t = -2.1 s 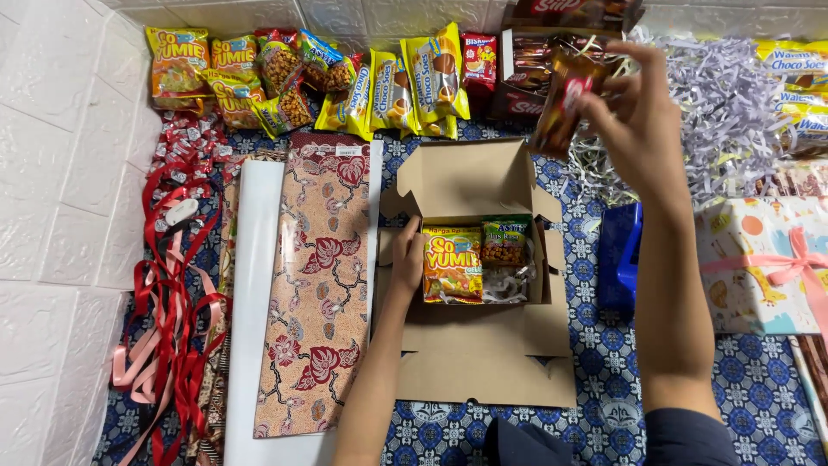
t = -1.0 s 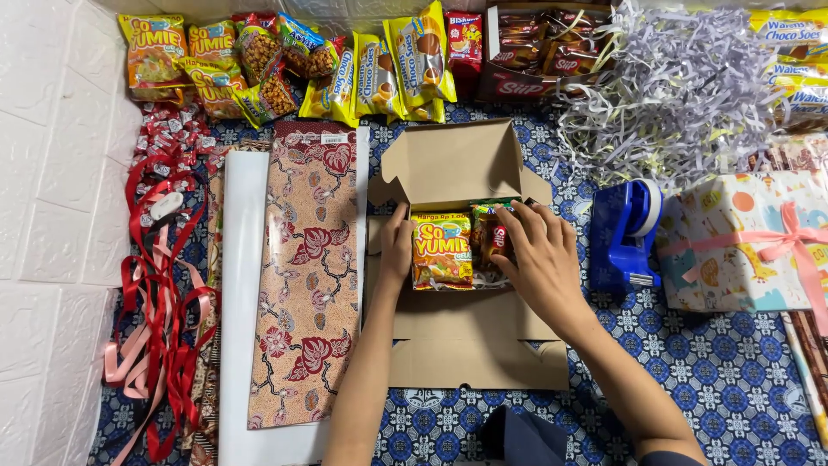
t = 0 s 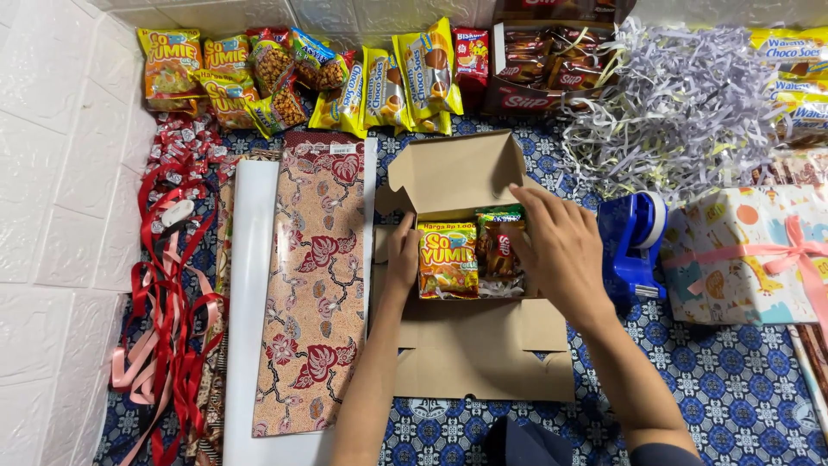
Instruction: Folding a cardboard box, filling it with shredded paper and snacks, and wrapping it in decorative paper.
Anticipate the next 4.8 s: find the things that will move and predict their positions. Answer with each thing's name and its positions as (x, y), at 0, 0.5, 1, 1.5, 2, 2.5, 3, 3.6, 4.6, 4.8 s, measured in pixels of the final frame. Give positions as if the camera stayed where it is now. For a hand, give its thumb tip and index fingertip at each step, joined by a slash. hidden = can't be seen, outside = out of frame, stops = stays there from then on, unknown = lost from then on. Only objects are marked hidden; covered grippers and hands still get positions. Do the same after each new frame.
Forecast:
red Biskuat snack packet: (472, 54) (469, 48) outside (565, 166) (550, 241) (515, 268) (512, 275) (506, 272) stops
right hand: (506, 228)/(512, 186) (480, 70)/(481, 53) (500, 8)/(515, 3) (596, 164)/(588, 165) (564, 243)/(553, 215) (529, 270)/(530, 251) (529, 277)/(517, 256) (521, 275)/(513, 260) (503, 269)/(504, 242) (502, 269)/(504, 243)

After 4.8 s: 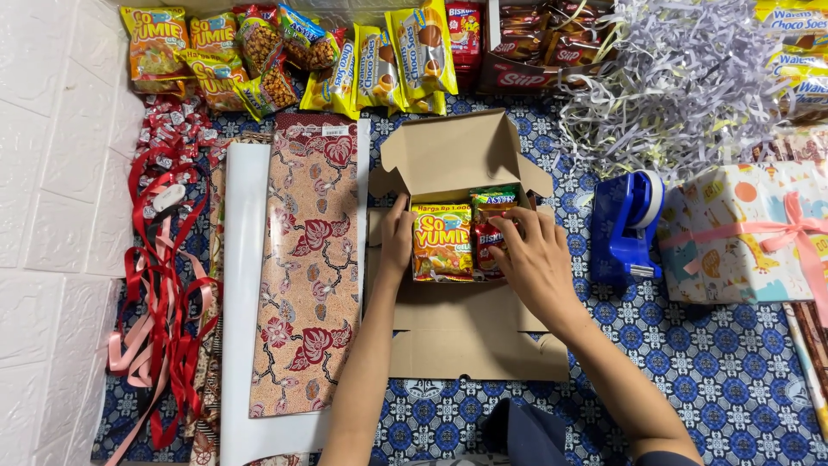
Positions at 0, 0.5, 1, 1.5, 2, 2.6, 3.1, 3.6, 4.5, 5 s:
red Biskuat snack packet: (490, 247) (490, 246) (493, 247) (492, 241) (495, 241) (489, 227) stops
small cardboard box with floral lid: (464, 228) (464, 229) (466, 229) (465, 228) (465, 228) (466, 216) (463, 202) stops
left hand: (413, 214)/(408, 194) (413, 214)/(407, 194) (414, 214)/(408, 194) (415, 213)/(409, 193) (414, 213)/(407, 194) (416, 199)/(405, 176) (393, 178)/(408, 150) (397, 179)/(410, 144) (386, 174)/(397, 146) (387, 173)/(398, 145)
right hand: (494, 248)/(496, 221) (496, 249)/(500, 213) (499, 252)/(503, 215) (496, 244)/(503, 215) (496, 243)/(503, 216) (529, 179)/(523, 157) (551, 154)/(519, 142) (513, 182)/(513, 145) (511, 207)/(504, 168) (523, 199)/(512, 167)

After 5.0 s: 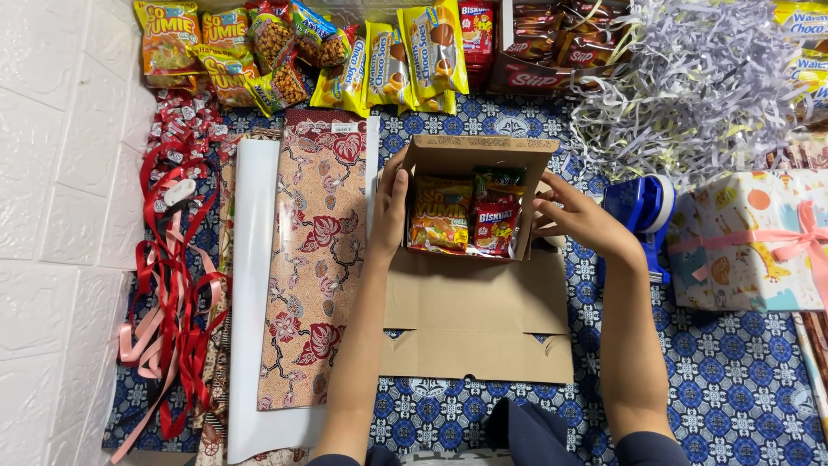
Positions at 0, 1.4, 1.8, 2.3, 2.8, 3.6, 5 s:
left hand: (398, 172)/(409, 144) (424, 197)/(424, 159) (413, 196)/(417, 160) (419, 198)/(421, 162) (423, 201)/(425, 161) (427, 226)/(430, 171) (431, 247)/(440, 215)
right hand: (534, 201)/(523, 168) (529, 208)/(531, 154) (537, 209)/(529, 160) (539, 210)/(532, 157) (539, 214)/(532, 159) (534, 231)/(521, 171) (539, 241)/(529, 208)

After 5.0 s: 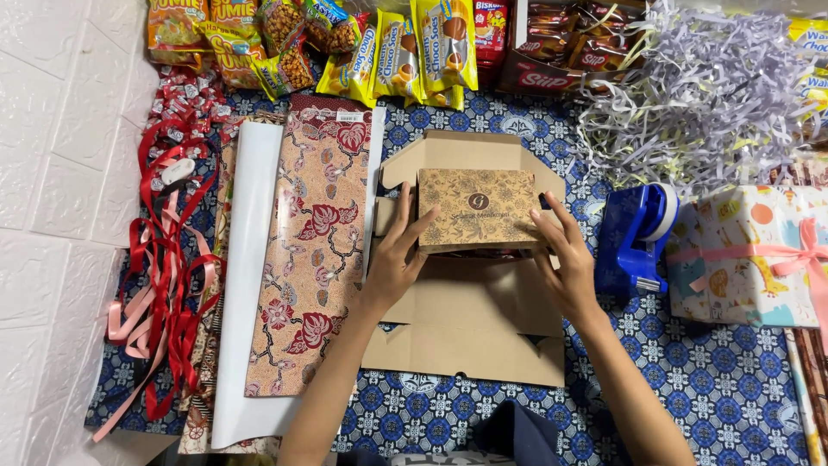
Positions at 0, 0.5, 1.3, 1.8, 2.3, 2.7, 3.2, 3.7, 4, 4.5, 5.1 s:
small cardboard box with floral lid: (477, 211) (477, 216) (475, 215) (475, 216) (488, 149) (479, 136) stops
batik wrapping paper with white back: (314, 243) (314, 243) (314, 243) (314, 243) (314, 243) (314, 243) (314, 243) (311, 250) (309, 251) (292, 224) (446, 218)
left hand: (429, 244)/(440, 212) (435, 258)/(453, 244) (437, 270)/(452, 252) (433, 262)/(450, 252) (445, 186)/(460, 176) (438, 163)/(456, 152) (367, 231)/(340, 195) (365, 246)/(340, 216) (344, 248)/(337, 219) (219, 311)/(230, 274) (423, 244)/(434, 210)
right hand: (537, 245)/(530, 211) (527, 258)/(521, 235) (514, 267)/(513, 244) (515, 264)/(512, 246) (530, 197)/(530, 171) (518, 183)/(514, 155) (537, 181)/(553, 148) (540, 183)/(553, 153) (540, 184)/(552, 156) (546, 213)/(533, 207) (423, 330)/(416, 314)

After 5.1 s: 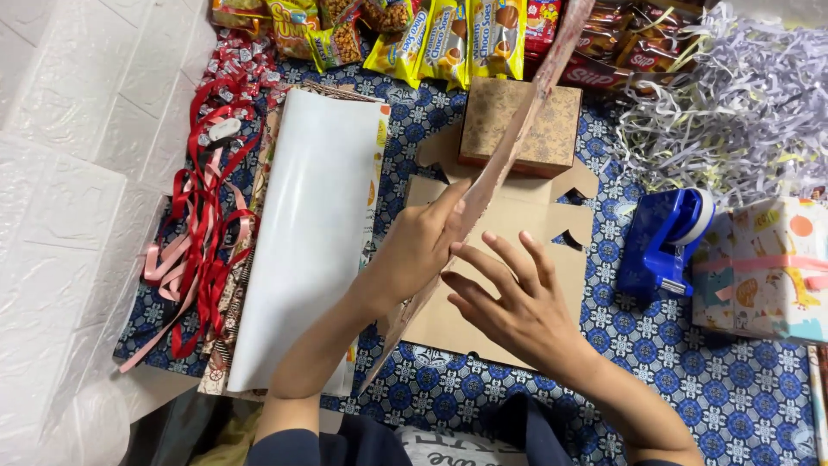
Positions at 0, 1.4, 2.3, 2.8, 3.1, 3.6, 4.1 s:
batik wrapping paper with white back: (485, 188) (543, 217) (539, 213) (496, 278) (519, 280) (503, 274) (478, 283)
left hand: (460, 210)/(473, 181) (438, 245)/(437, 252) (392, 258)/(401, 267) (397, 231)/(386, 238) (406, 196)/(391, 201) (438, 258)/(440, 237) (450, 170)/(444, 138)
right hand: (450, 295)/(447, 275) (459, 294)/(446, 280) (462, 289)/(460, 284) (424, 381)/(454, 382) (409, 388)/(425, 388) (495, 301)/(489, 256) (551, 174)/(580, 139)

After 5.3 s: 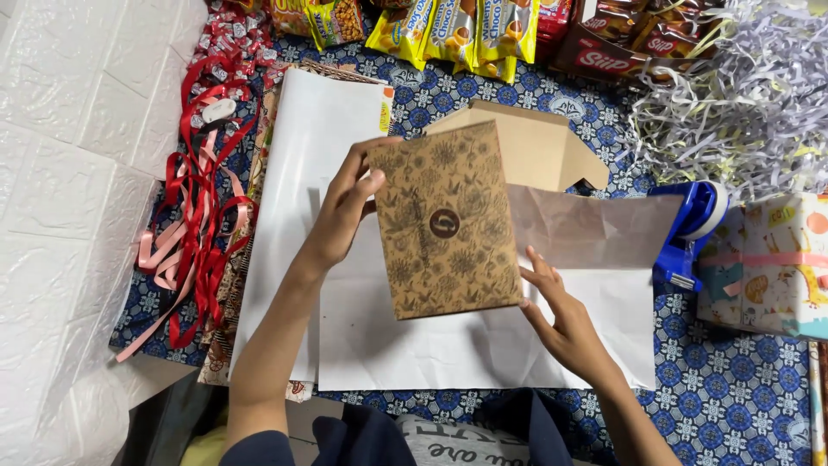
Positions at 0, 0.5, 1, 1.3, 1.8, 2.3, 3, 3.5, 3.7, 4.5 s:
small cardboard box with floral lid: (446, 221) (422, 273) (422, 273) (422, 273) (422, 273) (421, 275) (499, 240) (522, 184) (522, 184) (534, 156)
batik wrapping paper with white back: (492, 291) (492, 291) (492, 291) (492, 291) (492, 291) (484, 277) (537, 165) (545, 124) stops
left hand: (380, 174)/(399, 143) (385, 233)/(386, 197) (353, 357)/(333, 319) (179, 364)/(149, 345) (288, 304)/(289, 267) (343, 275)/(319, 257) (428, 302)/(426, 319) (453, 268)/(464, 270) (439, 185)/(444, 174) (483, 182)/(474, 143)
right hand: (520, 301)/(515, 276) (519, 277)/(517, 247) (522, 278)/(517, 248) (523, 279)/(517, 249) (625, 279)/(613, 265) (631, 298)/(662, 290) (681, 22)/(697, 21) (622, 12)/outside (589, 151)/(611, 122) (559, 202)/(578, 175)

